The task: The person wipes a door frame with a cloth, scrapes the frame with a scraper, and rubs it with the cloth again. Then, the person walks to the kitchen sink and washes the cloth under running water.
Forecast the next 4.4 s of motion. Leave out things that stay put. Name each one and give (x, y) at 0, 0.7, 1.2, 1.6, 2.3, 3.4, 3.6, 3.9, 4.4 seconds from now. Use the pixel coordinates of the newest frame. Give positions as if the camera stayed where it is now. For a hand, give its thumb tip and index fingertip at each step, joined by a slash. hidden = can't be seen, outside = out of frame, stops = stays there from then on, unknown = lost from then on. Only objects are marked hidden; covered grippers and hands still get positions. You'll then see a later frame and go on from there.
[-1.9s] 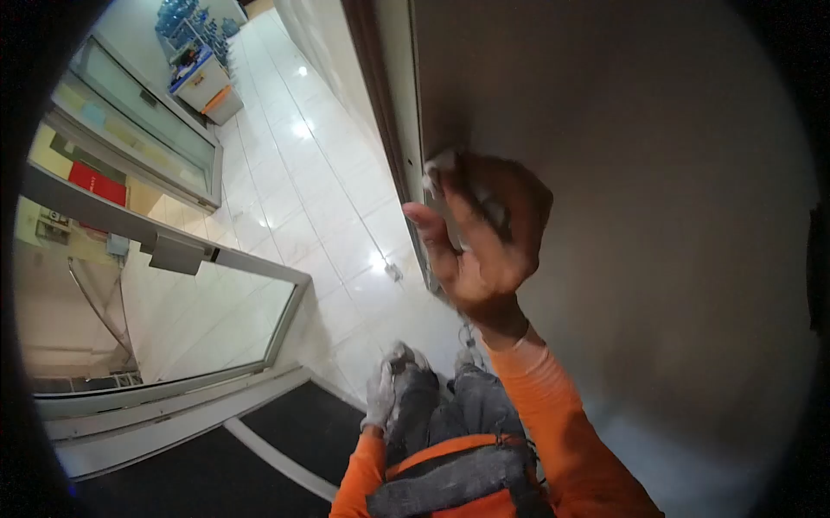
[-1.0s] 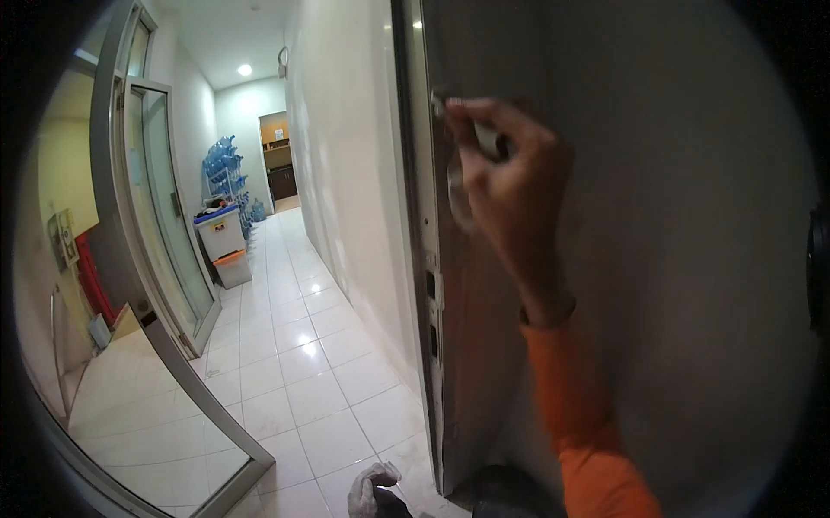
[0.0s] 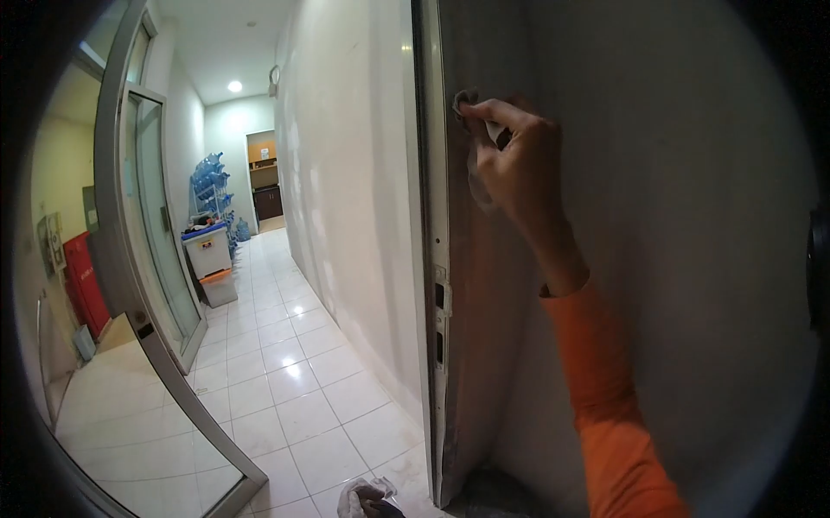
white cloth: (477, 142) (476, 146) (469, 178) (469, 211) (472, 184) (462, 204) (468, 146) (464, 182) (472, 202)
small scraper with gray rag: (371, 495) (366, 486) (374, 484) (373, 489) (365, 497) (380, 470) (388, 461) (403, 457) (406, 468)
left hand: (355, 492)/(368, 490) (365, 482)/(374, 486) (360, 481)/(374, 474) (358, 486)/(370, 479) (348, 494)/(360, 486) (363, 472)/(370, 459) (368, 462)/(372, 447) (382, 463)/(385, 444) (387, 470)/(390, 453)
right hand: (471, 105)/(464, 95) (474, 122)/(467, 112) (470, 164)/(463, 155) (476, 185)/(468, 174) (476, 166)/(467, 153) (474, 207)/(461, 178) (479, 151)/(465, 117) (475, 166)/(467, 134) (483, 186)/(465, 158)

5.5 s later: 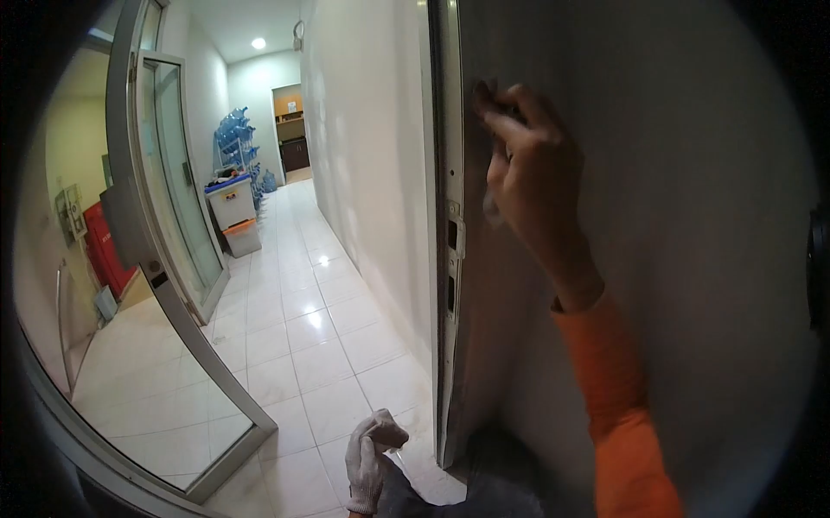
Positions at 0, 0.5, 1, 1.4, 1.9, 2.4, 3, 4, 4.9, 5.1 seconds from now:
white cloth: (493, 149) (481, 122) (474, 118) (499, 147) (502, 94) (510, 105) (512, 95) (509, 123) (516, 85) (504, 14)
small scraper with gray rag: (388, 435) (398, 440) (405, 439) (404, 443) (405, 441) (406, 441) (398, 446) (397, 449) (405, 456) (397, 458)
left hand: (367, 435)/(377, 421) (378, 444)/(388, 429) (385, 437)/(397, 423) (383, 442)/(394, 428) (383, 439)/(394, 424) (386, 440)/(397, 425) (379, 444)/(391, 430) (380, 449)/(389, 436) (390, 457)/(402, 445) (392, 459)/(398, 457)
right hand: (507, 114)/(484, 87) (498, 79)/(476, 57) (491, 106)/(469, 88) (490, 115)/(481, 101) (484, 60)/(485, 60) (489, 66)/(497, 61) (490, 59)/(496, 56) (491, 91)/(497, 82) (490, 55)/(503, 47) outside

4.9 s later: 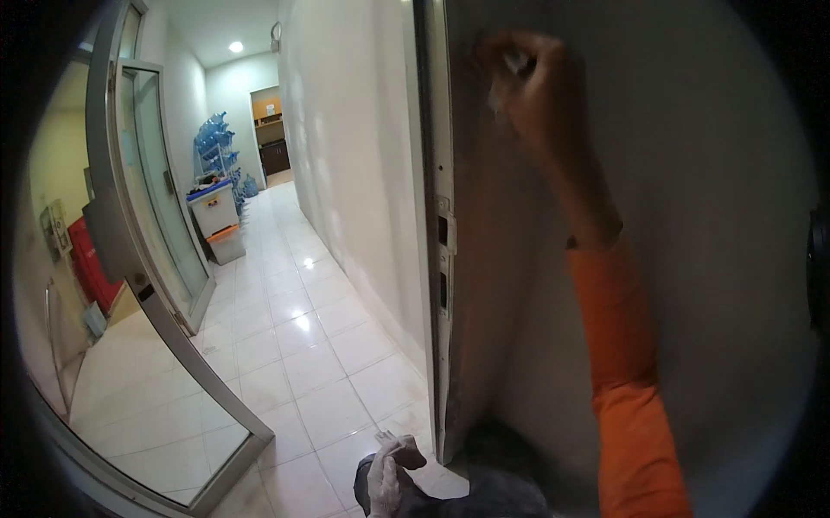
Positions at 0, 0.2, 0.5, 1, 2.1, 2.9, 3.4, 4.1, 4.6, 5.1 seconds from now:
white cloth: (503, 75) (490, 5) (504, 107) (510, 83) (513, 70) (500, 26) (495, 47) (496, 420) (486, 480) (481, 481)
small scraper with gray rag: (407, 456) (399, 458) (399, 461) (369, 471) (350, 473) (361, 473) (372, 472) (375, 485) (307, 114) (422, 199)
left hand: (392, 458)/(403, 445) (394, 459)/(399, 457) (377, 460)/(385, 448) (350, 470)/(359, 455) (336, 471)/(345, 458) (341, 473)/(349, 459) (353, 473)/(360, 458) (354, 469)/(366, 459) (345, 194)/(337, 132) (413, 235)/(437, 200)
right hand: (477, 46)/(490, 38) outside (481, 75)/(483, 67) (480, 48)/(488, 39) (492, 45)/(497, 41) (482, 8)/(485, 1) (466, 20)/(468, 7) (487, 408)/(486, 403) (478, 472)/(480, 470) (475, 476)/(474, 474)

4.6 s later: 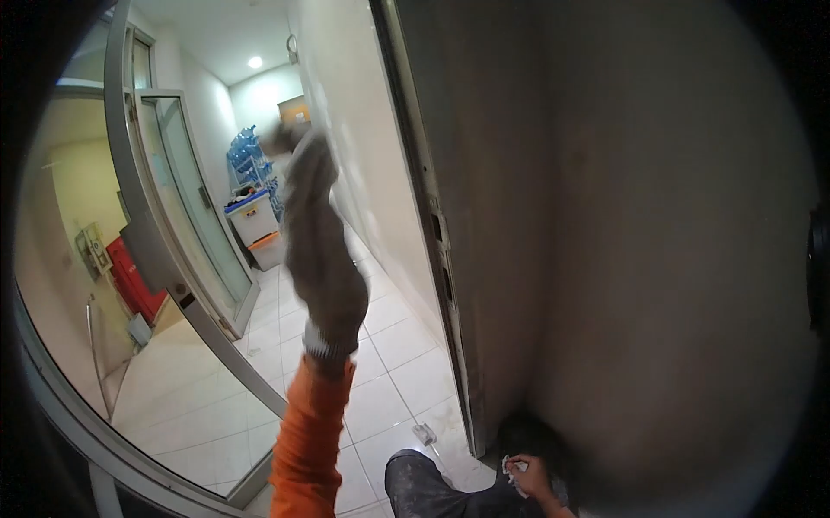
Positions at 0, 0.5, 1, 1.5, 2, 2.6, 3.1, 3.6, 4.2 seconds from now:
white cloth: (515, 474) (511, 475) (510, 474) (518, 473) (514, 439) (466, 457) (445, 417) (419, 83) (403, 65)
small scraper with gray rag: (285, 137) (424, 194) (439, 198) (458, 202) (444, 463) (437, 477) (441, 452) (402, 426) hidden
left hand: (327, 200)/(315, 148) (420, 230)/(437, 194) (463, 28)/outside (466, 241)/(462, 227) (388, 453)/(413, 433) (437, 469)/(432, 450) (448, 418)/(452, 411) (393, 370)/(418, 379) (175, 490)/outside
right hand: (508, 465)/(510, 464) (504, 470)/(504, 468) (502, 474)/(503, 472) (509, 469)/(508, 468) (530, 435)/(521, 414) (467, 452)/(467, 444) (441, 424)/(442, 415) (434, 96)/(428, 69) (402, 69)/(424, 56)

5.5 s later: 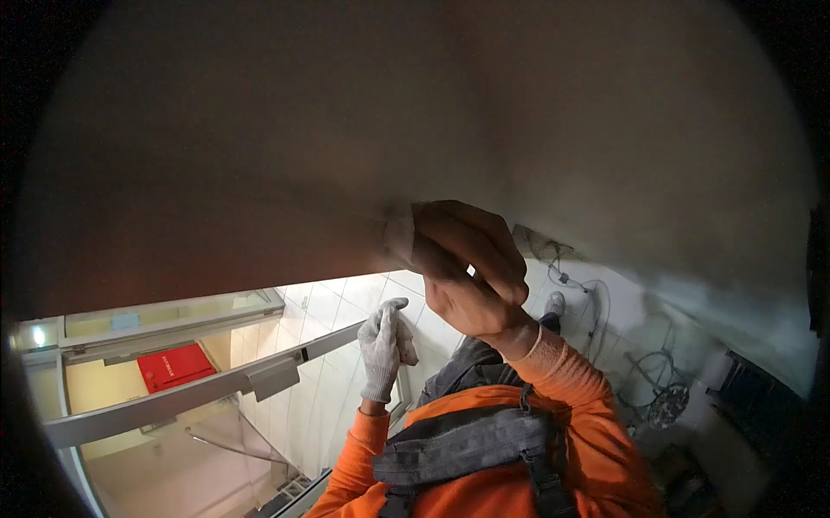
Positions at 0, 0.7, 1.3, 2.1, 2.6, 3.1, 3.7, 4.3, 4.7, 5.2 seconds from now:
white cloth: (402, 233) (411, 244) (446, 247) (459, 256) (451, 267) (463, 264) (460, 256) (468, 257) (470, 260) (470, 264)
small scraper with gray rag: (406, 342) (413, 352) (419, 352) (421, 348) (424, 345) (424, 344) (430, 348) stops
left hand: (391, 306)/(405, 304) (397, 316)/(411, 313) (404, 318)/(417, 315) (404, 316)/(418, 313) (408, 311)/(420, 309) (410, 311)/(423, 309) (412, 314)/(427, 311) stops
right hand: (419, 260)/(404, 237) (433, 268)/(413, 255) (454, 271)/(440, 258) (457, 268)/(466, 250) (455, 267)/(464, 255) (449, 261)/(458, 261) (440, 252)/(453, 251) (450, 247)/(458, 255) (455, 246)/(464, 255) (455, 253)/(467, 263)

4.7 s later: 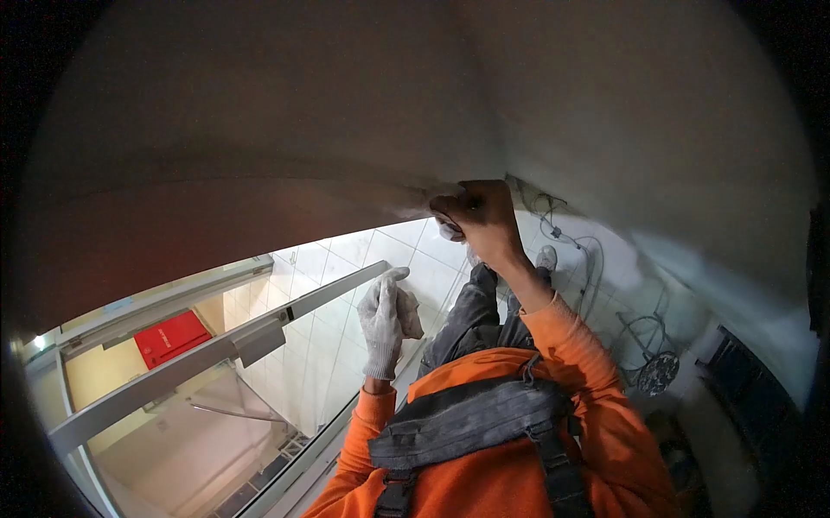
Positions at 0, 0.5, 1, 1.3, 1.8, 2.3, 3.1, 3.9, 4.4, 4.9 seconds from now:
white cloth: (446, 215) (446, 219) (450, 216) (451, 218) (411, 223) (403, 224) (540, 274) (536, 294) (467, 254) (412, 202)
small scraper with gray rag: (409, 313) (408, 314) (409, 316) (412, 321) (411, 327) (413, 331) (472, 343) (461, 352) (427, 343) (382, 317)
left hand: (389, 276)/(405, 270) (390, 275)/(407, 270) (391, 279)/(407, 273) (392, 282)/(409, 277) (389, 291)/(411, 287) (390, 290)/(412, 285) (456, 309)/(472, 298) (435, 319)/(449, 307) (401, 310)/(417, 301) (362, 279)/(382, 273)
right hand: (430, 199)/(439, 208) (429, 207)/(444, 218) (433, 205)/(451, 221) (432, 205)/(447, 222) (389, 206)/(409, 219) (374, 207)/(412, 216) (566, 248)/(534, 245) (578, 260)/(537, 242) (476, 227)/(469, 212) (380, 213)/(379, 187)

